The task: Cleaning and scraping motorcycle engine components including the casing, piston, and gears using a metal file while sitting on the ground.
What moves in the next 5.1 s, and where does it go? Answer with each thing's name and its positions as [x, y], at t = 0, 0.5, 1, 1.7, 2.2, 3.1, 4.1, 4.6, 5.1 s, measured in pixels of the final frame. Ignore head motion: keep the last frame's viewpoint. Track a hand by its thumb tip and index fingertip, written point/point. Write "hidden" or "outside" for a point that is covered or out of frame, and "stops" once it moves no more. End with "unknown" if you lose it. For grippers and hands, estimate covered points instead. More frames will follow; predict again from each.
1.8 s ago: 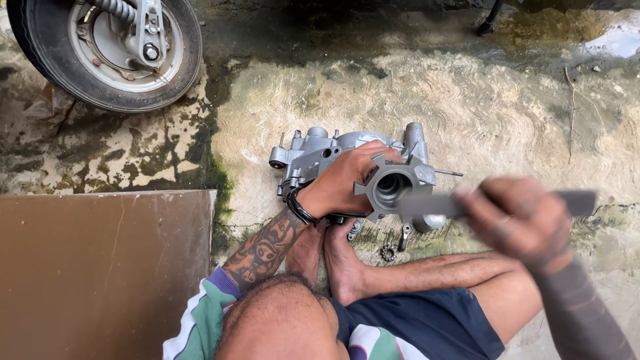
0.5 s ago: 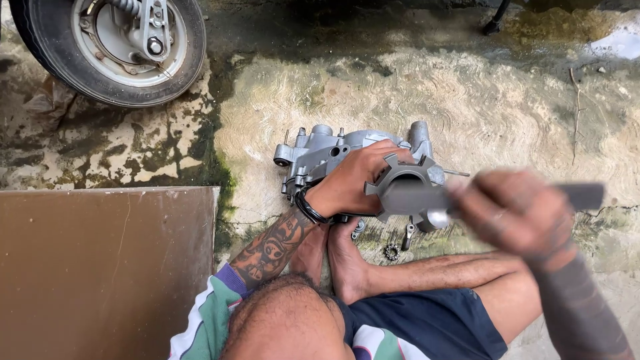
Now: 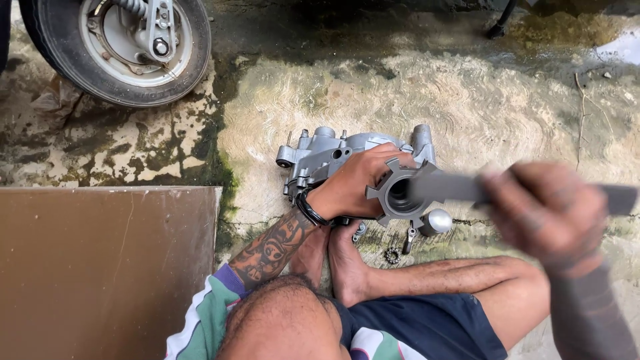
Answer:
long flat metal file: [522, 193] [495, 189] [503, 182] [463, 206] [511, 169] [531, 159] [513, 210] [486, 216] [480, 231]
right hand: [480, 186]/[487, 167] [447, 191]/[453, 167] [459, 180]/[467, 153] [426, 201]/[426, 176] [455, 170]/[460, 146] [469, 162]/[477, 143] [462, 209]/[470, 188] [452, 220]/[458, 200] [455, 226]/[467, 201]

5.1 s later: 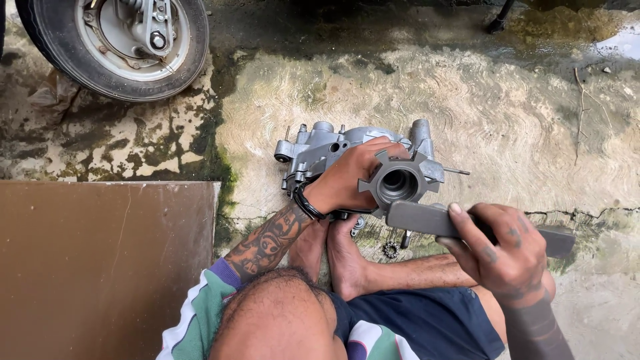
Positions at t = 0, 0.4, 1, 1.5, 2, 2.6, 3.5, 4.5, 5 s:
stepped metal gear cluster: [396, 182] [394, 188] [391, 198] [334, 153] [329, 161] [373, 144] [364, 156] [354, 150] [366, 147]
long flat metal file: [480, 229] [507, 188] [473, 205] [494, 201] [486, 206] [479, 204] [475, 206] [461, 196] [467, 194]
left hand: [389, 202]/[408, 167] [389, 200]/[400, 172] [390, 207]/[402, 178] [352, 189]/[357, 143] [306, 151]/[330, 135] [374, 156]/[374, 147] [343, 151]/[381, 135] [365, 157]/[368, 138] [364, 158]/[373, 129]
right hand: [454, 224]/[466, 200] [473, 191]/[486, 167] [465, 205]/[475, 179] [493, 216]/[501, 200] [486, 218]/[493, 204] [477, 217]/[484, 203] [473, 218]/[481, 205] [459, 202]/[466, 191] [473, 201]/[468, 181]

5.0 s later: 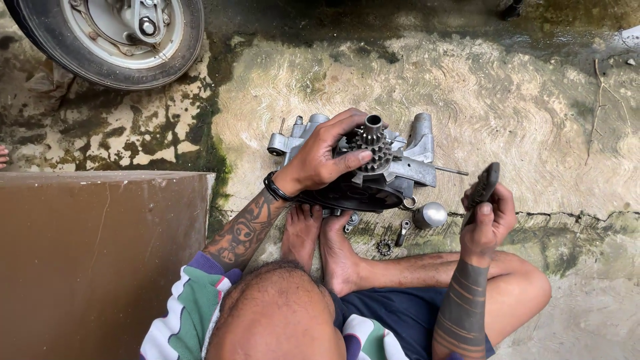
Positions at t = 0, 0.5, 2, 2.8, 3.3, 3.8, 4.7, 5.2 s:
stepped metal gear cluster: [370, 146] [366, 158] [349, 154] [353, 184] [237, 170] [256, 180] [388, 241] [355, 215]
long flat metal file: [481, 194] [421, 195] [465, 225] [475, 199] [495, 252] [553, 342] [402, 254] [386, 231]
left hand: [367, 158]/[379, 126] [361, 154]/[380, 136] [317, 131]/[355, 130] [361, 200]/[351, 149] [226, 186]/[220, 133] [243, 191]/[247, 132] [381, 261]/[395, 207] [342, 231]/[350, 188]
right hand: [486, 202]/[483, 180] [396, 206]/[414, 177] [446, 230]/[468, 209] [464, 210]/[484, 193] [411, 228]/[426, 220] [458, 269]/[463, 261] [376, 273]/[389, 242] [367, 232]/[374, 222]

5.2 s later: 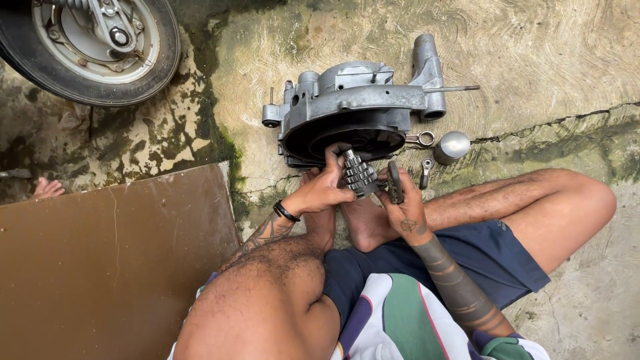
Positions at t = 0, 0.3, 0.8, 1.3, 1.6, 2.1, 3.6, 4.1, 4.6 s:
stepped metal gear cluster: [360, 175] [361, 167] [358, 163] [356, 159] [356, 155] [357, 154] [355, 183] [386, 191] [401, 189]
long flat metal file: [395, 183] [394, 184] [377, 195] [376, 188] [376, 186] [378, 180] [400, 200] [432, 205] [474, 182]
left hand: [350, 194]/[349, 148] [351, 193]/[346, 148] [348, 186]/[345, 148] [344, 182]/[344, 150] [342, 177]/[342, 152] [347, 171]/[352, 155] [346, 177]/[367, 159] [368, 202]/[390, 167] [371, 215]/[402, 162]
right hand: [375, 189]/[380, 177] [376, 181]/[386, 174] [365, 181]/[370, 175] [370, 169]/[371, 164] [366, 168]/[367, 163] [368, 170]/[374, 160] [375, 206]/[379, 184] [414, 203]/[414, 184] [425, 190]/[440, 169]

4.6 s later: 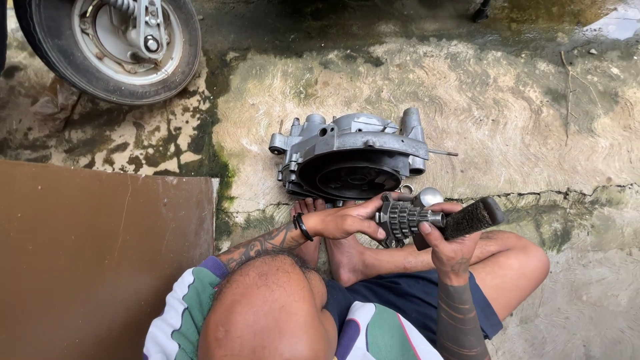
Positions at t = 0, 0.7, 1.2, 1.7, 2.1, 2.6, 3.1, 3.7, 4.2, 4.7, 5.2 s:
stepped metal gear cluster: [403, 220] [389, 208] [339, 167] [278, 126] [322, 126] [321, 128] [337, 141] [343, 132] [375, 143] [360, 134] [386, 132]
long flat metal file: [458, 223] [432, 223] [502, 200] [477, 207] [476, 200] [477, 195] [489, 190] [471, 183] [470, 183] [473, 186] [474, 189]
left hand: [386, 235]/[408, 198] [377, 227]/[390, 179] [343, 202]/[327, 135] [268, 146]/[267, 100] [323, 158]/[304, 97] [314, 141]/[307, 101] [352, 168]/[330, 117] [352, 145]/[339, 111] [389, 168]/[370, 118] [364, 157]/[340, 106] [388, 161]/[388, 108]
right hand: [419, 225]/[430, 210] [411, 224]/[418, 206] [489, 191]/[490, 183] [484, 194]/[482, 191] [468, 192]/[471, 186] [467, 189]/[472, 180] [473, 191]/[481, 181] [458, 190]/[465, 182] [459, 191]/[467, 183] [460, 194]/[468, 186] [460, 196]/[467, 190]

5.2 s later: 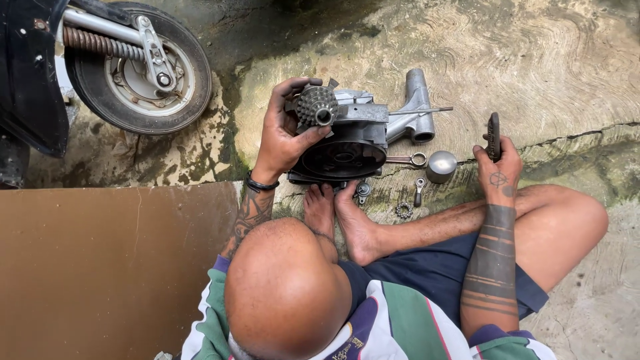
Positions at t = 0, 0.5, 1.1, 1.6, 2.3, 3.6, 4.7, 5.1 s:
stepped metal gear cluster: [316, 106] [317, 108] [318, 121] [310, 112] [311, 122] [331, 109] [220, 95] [267, 96]
long flat metal file: [494, 137] [494, 135] [498, 133] [597, 160] outside [574, 53] [277, 91] [328, 73]
left hand: [330, 134]/[307, 82] [322, 123]/[311, 90] [333, 139]/[318, 100] [311, 124]/[310, 90] [306, 135]/[321, 116] [326, 138]/[328, 80] [287, 113]/[131, 94] [312, 112]/[222, 136]
right hand: [478, 149]/[486, 140] [478, 147]/[486, 134] [482, 138]/[486, 126] [551, 161]/[564, 134] [592, 155]/[593, 105] [508, 66]/[504, 5] [230, 125]/[229, 59] [267, 119]/[283, 24]

